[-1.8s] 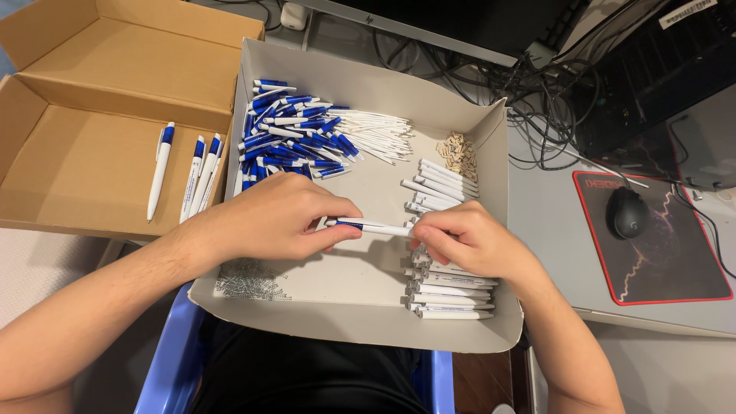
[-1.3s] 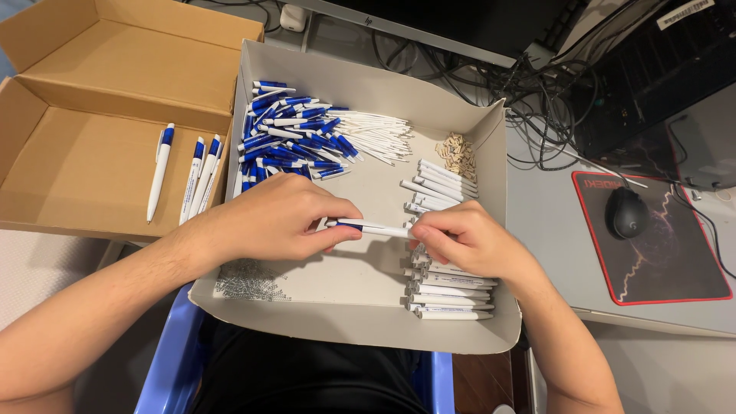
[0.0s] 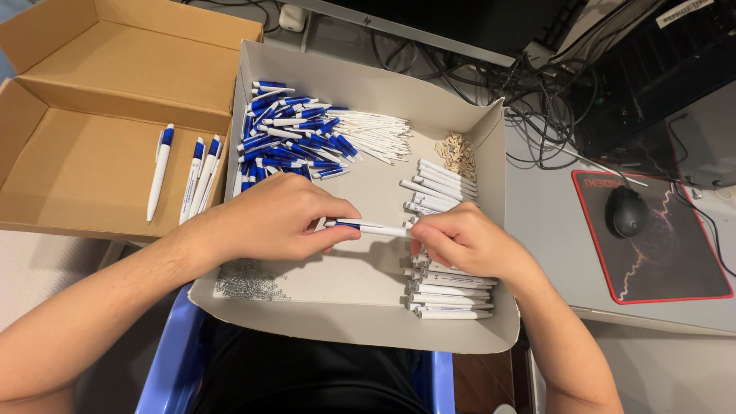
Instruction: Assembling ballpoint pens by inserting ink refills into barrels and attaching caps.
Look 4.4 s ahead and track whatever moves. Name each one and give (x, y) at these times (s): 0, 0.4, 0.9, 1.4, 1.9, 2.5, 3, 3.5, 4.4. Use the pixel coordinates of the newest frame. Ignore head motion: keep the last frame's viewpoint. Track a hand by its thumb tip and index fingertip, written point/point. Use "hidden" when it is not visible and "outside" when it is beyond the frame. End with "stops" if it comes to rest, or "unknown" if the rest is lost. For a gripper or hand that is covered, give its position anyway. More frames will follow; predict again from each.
white ballpoint pen with blue cap: (376, 229) (375, 227) (373, 224) (375, 226) (238, 95) (198, 170) (199, 182) stops
left hand: (353, 233)/(352, 238) (352, 233)/(349, 238) (348, 226)/(353, 232) (351, 226)/(358, 223) (191, 46)/(225, 65) (193, 135)/(155, 169) (209, 149)/(166, 182) (232, 153)/(231, 146) (250, 251)/(252, 260)
right hand: (414, 228)/(424, 261) (415, 224)/(426, 255) (418, 220)/(406, 236) (416, 225)/(409, 249) (410, 245)/(404, 250) (409, 247)/(407, 256) (409, 246)/(409, 256) (416, 231)/(418, 245) (412, 161)/(414, 157)

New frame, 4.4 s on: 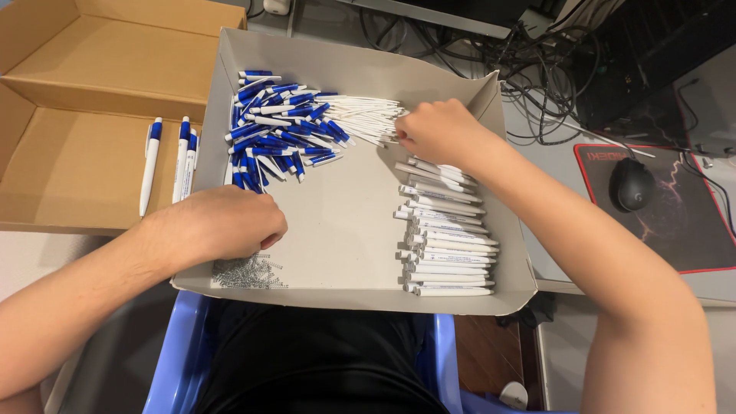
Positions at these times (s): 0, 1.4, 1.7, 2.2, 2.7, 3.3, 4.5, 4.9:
left hand: (245, 240)/(246, 250) (256, 250)/(258, 254) (273, 234)/(273, 243) (279, 242)/(287, 241) (286, 228)/(280, 233) (276, 230)/(275, 236) (255, 203)/(271, 207) (298, 211)/(309, 211)
right hand: (406, 143)/(408, 139) (384, 194)/(402, 199) (377, 206)/(386, 210) (371, 209)/(364, 211) (378, 198)/(379, 210) (391, 216)/(393, 227) stops

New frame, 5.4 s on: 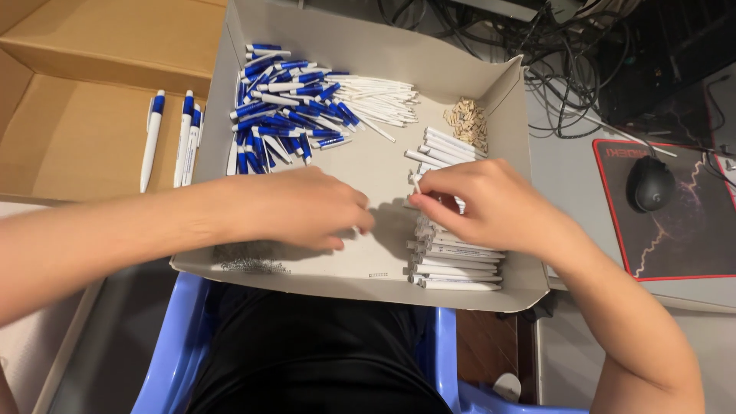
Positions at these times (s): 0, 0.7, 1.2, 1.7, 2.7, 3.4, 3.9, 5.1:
thin white ink refill: (419, 191) (431, 195) (445, 197) (465, 199) (532, 172) (532, 178) (504, 198) (401, 210)
small metal spring: (377, 275) (397, 226) (416, 178) (428, 178) (505, 150) (505, 161) (476, 192) hidden
white pen barrel: hidden hidden hidden hidden hidden (441, 150) (398, 177) (387, 209)
left hand: (337, 242)/(356, 234) (372, 266)/(375, 267) (408, 178)/(407, 180) (411, 174)/(413, 173) (417, 139)/(419, 133) (419, 133)/(420, 130) (396, 192)/(413, 178) (382, 217)/(382, 215)
right hand: (420, 195)/(423, 210) (433, 198)/(436, 211) (450, 196)/(441, 214) (458, 193)/(444, 206) (519, 165)/(528, 165) (518, 173)/(528, 174) (478, 193)/(481, 194) (412, 201)/(399, 177)

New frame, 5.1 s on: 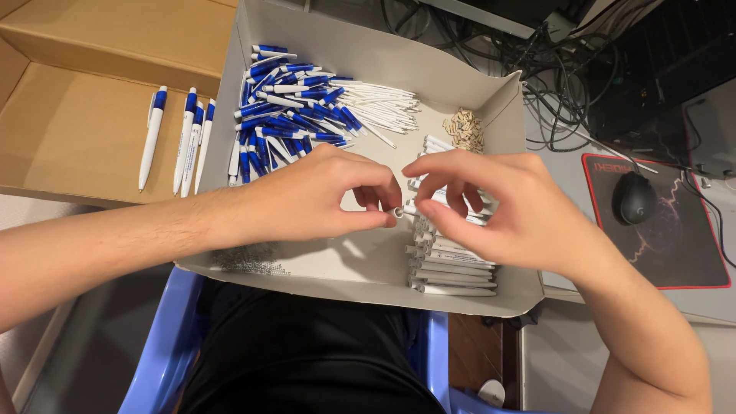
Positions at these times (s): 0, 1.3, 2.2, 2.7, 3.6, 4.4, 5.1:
white pen barrel: (396, 213) (376, 208) stops
left hand: (391, 221)/(389, 218) (363, 214)/(364, 212) (368, 215)/(362, 212) (361, 213)/(360, 214) (360, 216)/(366, 214) stops
right hand: (423, 205)/(412, 181) (449, 117)/(450, 113) (449, 113)/(445, 112) (399, 178)/(385, 179) (390, 205)/(375, 212) (392, 200)/(377, 211) (387, 208)/(374, 209)

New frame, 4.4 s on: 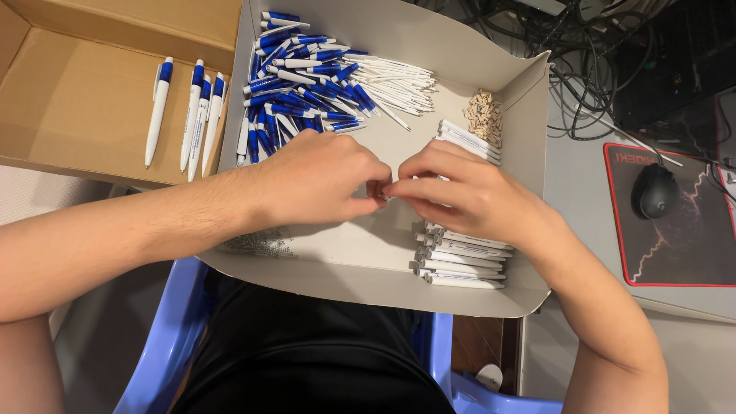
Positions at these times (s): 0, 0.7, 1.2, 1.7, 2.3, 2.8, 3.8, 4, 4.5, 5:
white pen barrel: (384, 195) (388, 193) (386, 198) (386, 198) (405, 197) (439, 171) (433, 175) (435, 175) (426, 183) (428, 184)
blue pen cap with white clip: hidden hidden hidden hidden hidden (360, 134) (375, 154) (375, 155) (368, 176) (379, 174)
left hand: (371, 199)/(375, 200) (373, 200)/(378, 197) (298, 95)/(295, 105) (272, 104)/(268, 99) (294, 105)/(287, 94) (349, 142)/(347, 133) (367, 158)/(368, 147) (367, 157)/(366, 147) (368, 185)/(364, 186) (379, 184)/(392, 172)
right hand: (407, 187)/(392, 197) (402, 195)/(389, 196) (407, 198)/(402, 193) (400, 205)/(391, 188) (415, 175)/(407, 165) (417, 161)/(399, 154) (409, 169)/(392, 158) (408, 176)/(401, 151) (412, 183)/(405, 176) (406, 178)/(417, 178)

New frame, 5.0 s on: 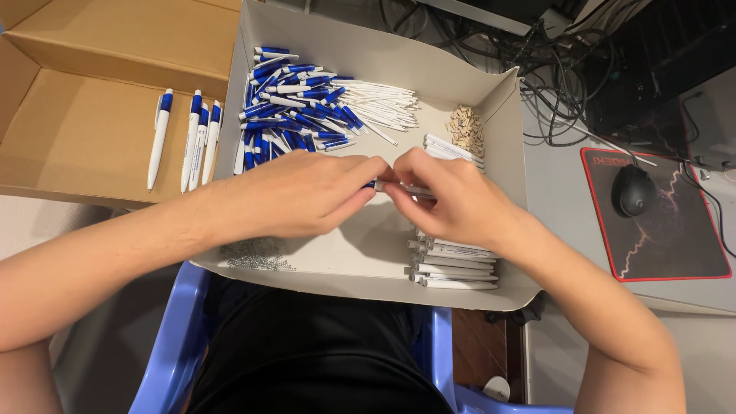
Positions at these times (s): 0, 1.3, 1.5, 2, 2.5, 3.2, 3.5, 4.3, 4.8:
white pen barrel: (414, 191) (396, 180) (397, 184) (399, 187) (397, 193) (398, 199) (399, 201) (398, 207) (398, 209)
blue pen cap with white clip: (368, 184) (340, 176) (342, 179) (341, 183) (342, 189) (343, 194) (343, 196) (343, 202) (343, 203)
left hand: (368, 193)/(381, 182) (340, 179)/(354, 175) (343, 185)/(355, 182) (337, 187)/(353, 187) (339, 195)/(355, 192) (342, 200)/(358, 196) (344, 201)/(361, 196) (346, 207)/(361, 203) (344, 209)/(358, 206)
right hand: (394, 187)/(403, 185) (436, 186)/(426, 179) (440, 184)/(426, 187) (430, 196)/(426, 181) (437, 186)/(426, 205) (428, 193)/(424, 225) (422, 207)/(414, 206) (422, 200)/(420, 222) (421, 207)/(414, 219)

